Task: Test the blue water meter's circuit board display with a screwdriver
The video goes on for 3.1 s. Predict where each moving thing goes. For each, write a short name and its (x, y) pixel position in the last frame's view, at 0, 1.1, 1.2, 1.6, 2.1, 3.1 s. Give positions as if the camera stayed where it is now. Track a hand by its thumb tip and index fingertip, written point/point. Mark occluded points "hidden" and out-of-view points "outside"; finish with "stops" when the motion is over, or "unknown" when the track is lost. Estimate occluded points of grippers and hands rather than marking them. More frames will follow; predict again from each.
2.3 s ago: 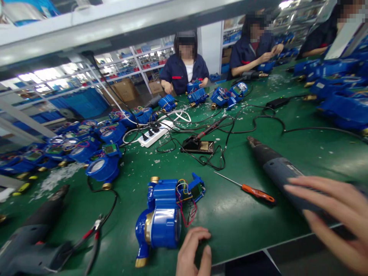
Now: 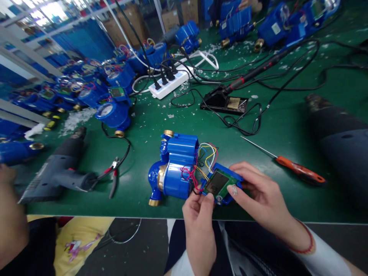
green circuit board with LCD in blue holder: (221, 185) (222, 182) (222, 181) (219, 184) (217, 183) (205, 182)
left hand: (207, 192)/(202, 192) (209, 191)/(204, 183) (208, 194)/(203, 184) (206, 194)/(207, 183) (208, 195)/(205, 183) (232, 212)/(198, 169)
right hand: (229, 186)/(228, 185) (232, 183)/(230, 182) (231, 179)/(229, 181) (228, 175)/(228, 184) stops

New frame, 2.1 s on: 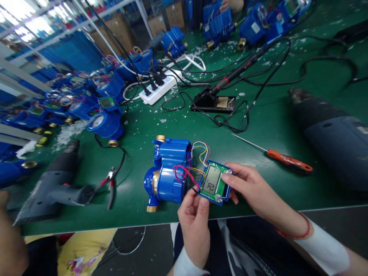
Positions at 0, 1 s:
left hand: (203, 196)/(201, 184) (225, 210)/(192, 171)

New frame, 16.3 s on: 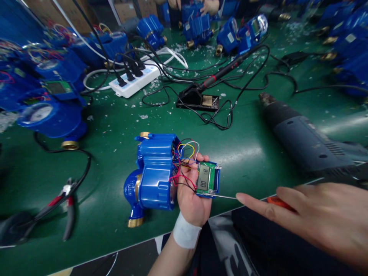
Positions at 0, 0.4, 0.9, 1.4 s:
right hand: (298, 214)/(242, 198) (297, 210)/(241, 196) (292, 203)/(240, 193) (276, 212)/(235, 198)

